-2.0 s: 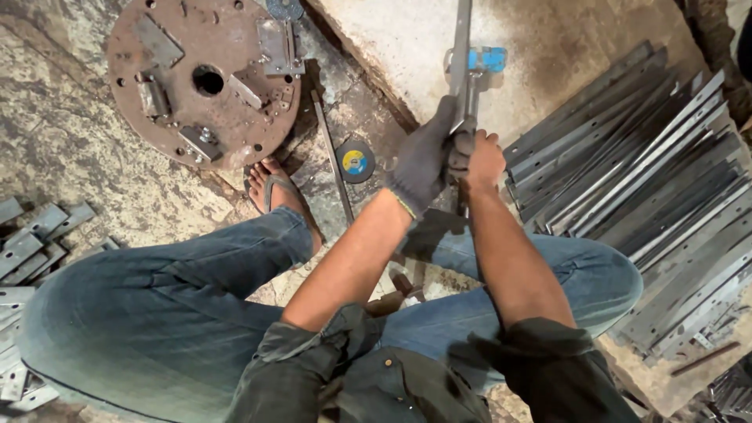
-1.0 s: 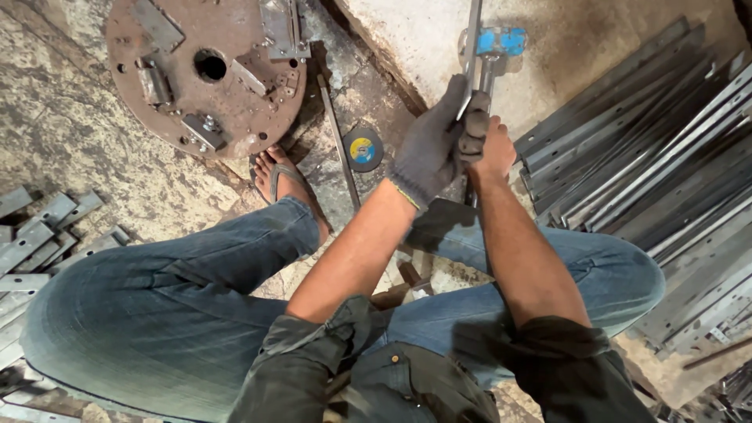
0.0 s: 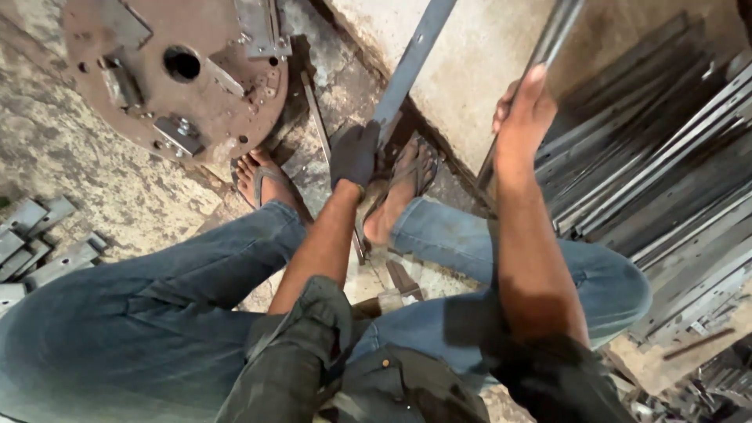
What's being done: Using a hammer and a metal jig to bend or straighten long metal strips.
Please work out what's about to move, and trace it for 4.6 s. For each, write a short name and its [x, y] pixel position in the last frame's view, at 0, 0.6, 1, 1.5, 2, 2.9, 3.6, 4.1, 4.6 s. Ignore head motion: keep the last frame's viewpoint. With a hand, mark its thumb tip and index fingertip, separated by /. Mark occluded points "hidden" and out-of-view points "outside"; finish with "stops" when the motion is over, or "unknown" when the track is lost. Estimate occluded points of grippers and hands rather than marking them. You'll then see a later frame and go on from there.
flat gray metal strip with holes: [412, 59] [412, 60] [425, 53] [475, 42] [471, 48] [409, 67] [409, 70] [426, 69] [451, 80]
blue-headed hammer: [544, 53] [461, 61] [499, 88] [487, 88] [489, 86] [476, 22] [502, 39] [503, 83] [501, 73]
left hand: [373, 122]/[374, 145] [379, 138]/[379, 147] [388, 134]/[392, 157] [462, 104]/[484, 139] [457, 91]/[483, 136] [375, 157]/[377, 171] [378, 169]/[382, 183] [413, 142]/[427, 176] [440, 112]/[461, 156]
right hand: [539, 72]/[511, 101] [457, 83]/[464, 107] [492, 97]/[489, 127] [480, 107]/[469, 133] [483, 104]/[482, 131] [471, 45]/[467, 76] [495, 60]/[492, 94] [491, 107]/[506, 94] [471, 124]/[461, 115]

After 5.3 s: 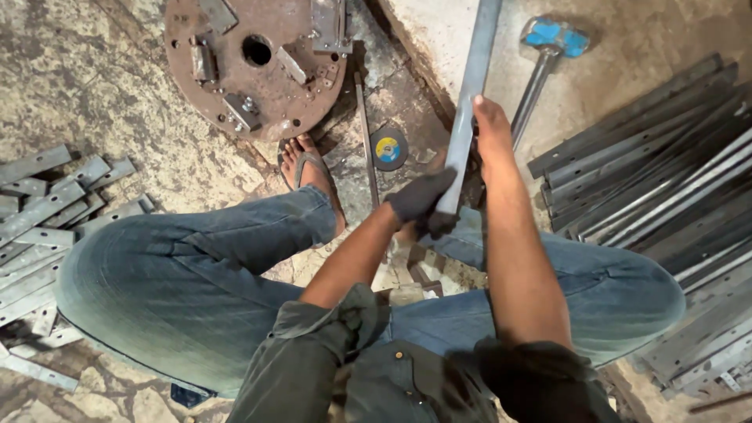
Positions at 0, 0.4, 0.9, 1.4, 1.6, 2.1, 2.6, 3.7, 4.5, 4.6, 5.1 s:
flat gray metal strip with holes: [472, 92] [451, 104] [444, 101] [474, 138] [470, 145] [466, 148] [467, 145] [474, 147] [471, 149] [471, 147] [501, 149]
thin straight metal bar: [369, 159] [374, 149] [395, 146] [444, 146] [440, 154] [440, 153] [442, 152] [447, 155] [444, 159] [444, 158] [432, 156]
left hand: [450, 163]/[458, 167] [384, 155]/[366, 162] [400, 154]/[390, 143] [448, 119]/[454, 94] [445, 122]/[451, 105] [443, 125]/[449, 109] [444, 123]/[449, 104] [452, 130]/[454, 106] [451, 131]/[456, 108] [450, 131]/[454, 109] [436, 121]/[446, 102]
right hand: [477, 103]/[477, 102] [453, 108]/[451, 106] [443, 115]/[453, 93] [468, 160]/[492, 121] [464, 164]/[489, 125] [460, 160]/[487, 122] [462, 160]/[488, 121] [469, 161]/[497, 122] [466, 159]/[492, 120] [465, 159]/[492, 119] [514, 163]/[501, 125]

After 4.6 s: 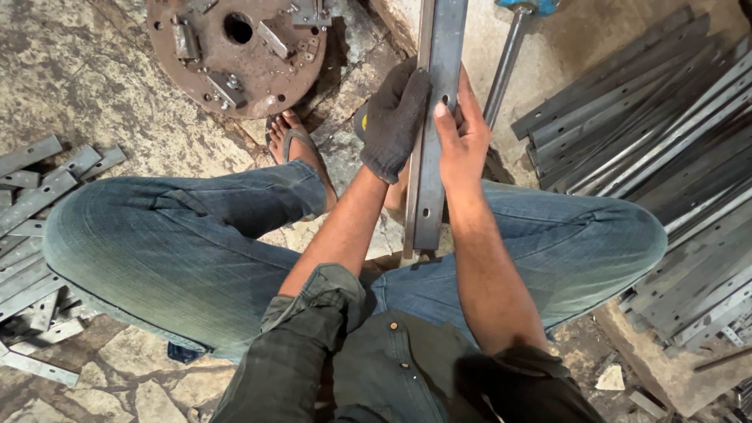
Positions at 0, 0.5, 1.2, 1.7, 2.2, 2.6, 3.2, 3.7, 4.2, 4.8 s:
flat gray metal strip with holes: [443, 96] [470, 93] [443, 92] [447, 93] [445, 95] [447, 94] [448, 92] [490, 90] [449, 90] [449, 92]
left hand: [422, 80]/[425, 62] [406, 65]/[415, 50] [414, 71]/[418, 57] [424, 78]/[428, 61] [421, 77]/[425, 61] [423, 79]/[427, 61] [425, 78]/[428, 65] [411, 63]/[424, 57] [416, 72]/[423, 59] [423, 77]/[428, 64]
right hand: [437, 106]/[461, 69] [480, 100]/[470, 74] [437, 105]/[446, 75] [441, 100]/[454, 74] [440, 102]/[452, 75] [442, 102]/[456, 75] [445, 100]/[458, 73] [516, 89]/[473, 95] [444, 98]/[462, 66] [443, 101]/[464, 68]

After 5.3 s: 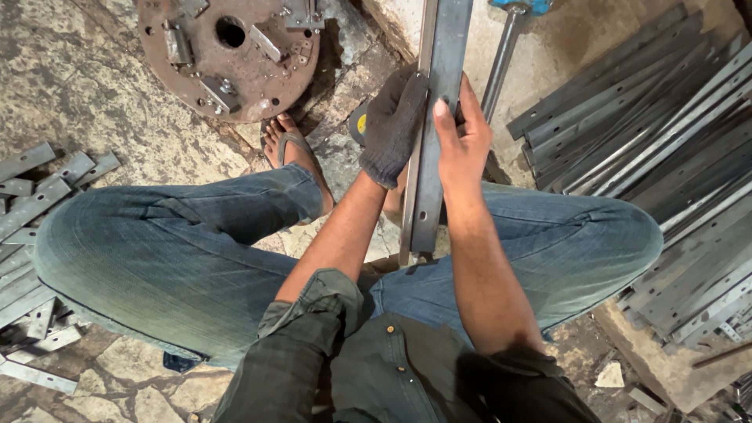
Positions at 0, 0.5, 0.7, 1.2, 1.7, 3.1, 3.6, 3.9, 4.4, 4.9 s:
flat gray metal strip with holes: [444, 98] [442, 98] [439, 97] [431, 115] [391, 125] [256, 84] [240, 97] [244, 98] [249, 100] [241, 95]
blue-headed hammer: [501, 62] [501, 62] [501, 62] [501, 62] [501, 62] [439, 76] [278, 119] [290, 111] [295, 118] [282, 115]
thin straight metal bar: [418, 112] [416, 112] [414, 113] [376, 154] [376, 169] stops
left hand: [420, 83]/[421, 68] [417, 81]/[421, 68] [413, 81]/[415, 68] [379, 144]/[370, 150] [347, 97]/[319, 45] [229, 114]/[231, 113] [224, 117]/[229, 114] [226, 117]/[231, 115] stops
right hand: [438, 106]/[461, 73] [437, 105]/[458, 72] [435, 104]/[455, 72] [440, 108]/[430, 89] [397, 114]/[390, 117] [418, 83]/[422, 94] [281, 139]/[302, 138] [279, 138]/[302, 137] [289, 138]/[313, 135] [289, 134]/[311, 133]

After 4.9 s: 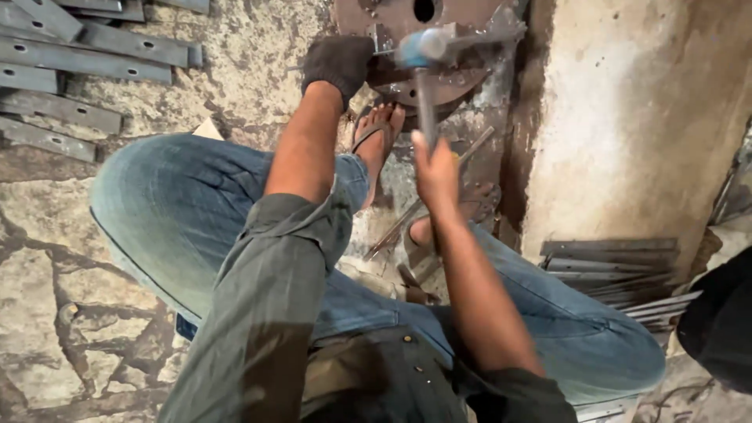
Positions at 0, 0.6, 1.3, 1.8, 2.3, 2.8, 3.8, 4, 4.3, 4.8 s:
flat gray metal strip with holes: [391, 52] [405, 60] [406, 53] [410, 53] [432, 49] [472, 98] [569, 203] [549, 209] [550, 205] [590, 237]
blue-headed hammer: [428, 118] [478, 126] [455, 113] [476, 126] [544, 145] [600, 196] [583, 200] stops
thin straight metal bar: [423, 200] [423, 200] [423, 200] [423, 200] [423, 200] [423, 200] [423, 200] [442, 185] [441, 183] [539, 188]
left hand: [364, 64]/[364, 61] [363, 64]/[361, 63] [362, 59]/[363, 58] [365, 57]/[365, 57] [384, 67]/[375, 63] [464, 115]/[445, 125] [458, 193]/[439, 179] [442, 207]/[432, 190] [446, 204]/[435, 188] [570, 198]/[578, 186]
right hand: [426, 146]/[435, 152] [455, 137]/[466, 146] [447, 132]/[458, 136] [463, 134]/[468, 134] [526, 153]/[517, 164] [576, 205]/[596, 202] [588, 205]/[562, 197] [567, 209]/[542, 202] [563, 207]/[548, 194] [601, 240]/[612, 218]

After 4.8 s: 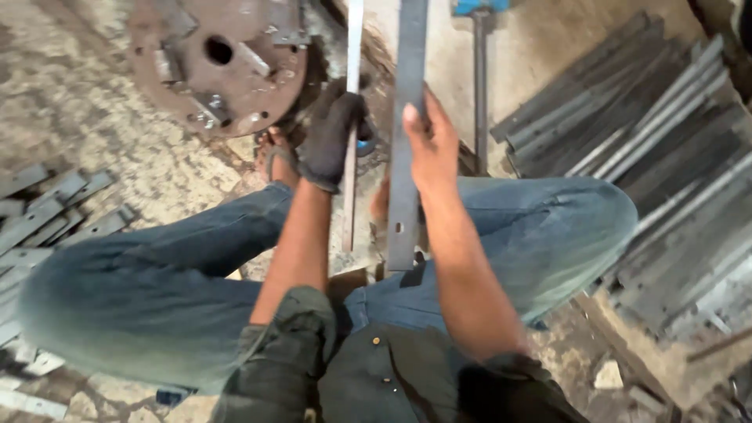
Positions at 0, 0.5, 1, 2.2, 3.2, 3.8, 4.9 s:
flat gray metal strip with holes: [408, 112] [388, 114] [391, 115] [390, 116] [397, 114] [409, 119] [387, 118]
thin straight metal bar: [353, 112] [370, 124] [373, 124] [373, 127] [378, 125] [367, 130] [369, 127]
left hand: [356, 99]/[366, 85] [364, 104]/[364, 81] [367, 108]/[369, 84] [367, 114]/[368, 93] [375, 117]/[371, 94] [363, 109]/[367, 83] [362, 113]/[361, 87]
right hand: [406, 108]/[418, 82] [387, 120]/[400, 87] [390, 120]/[405, 87] [389, 119]/[404, 84] [395, 119]/[410, 86] [426, 116]/[406, 83] [385, 123]/[397, 91]

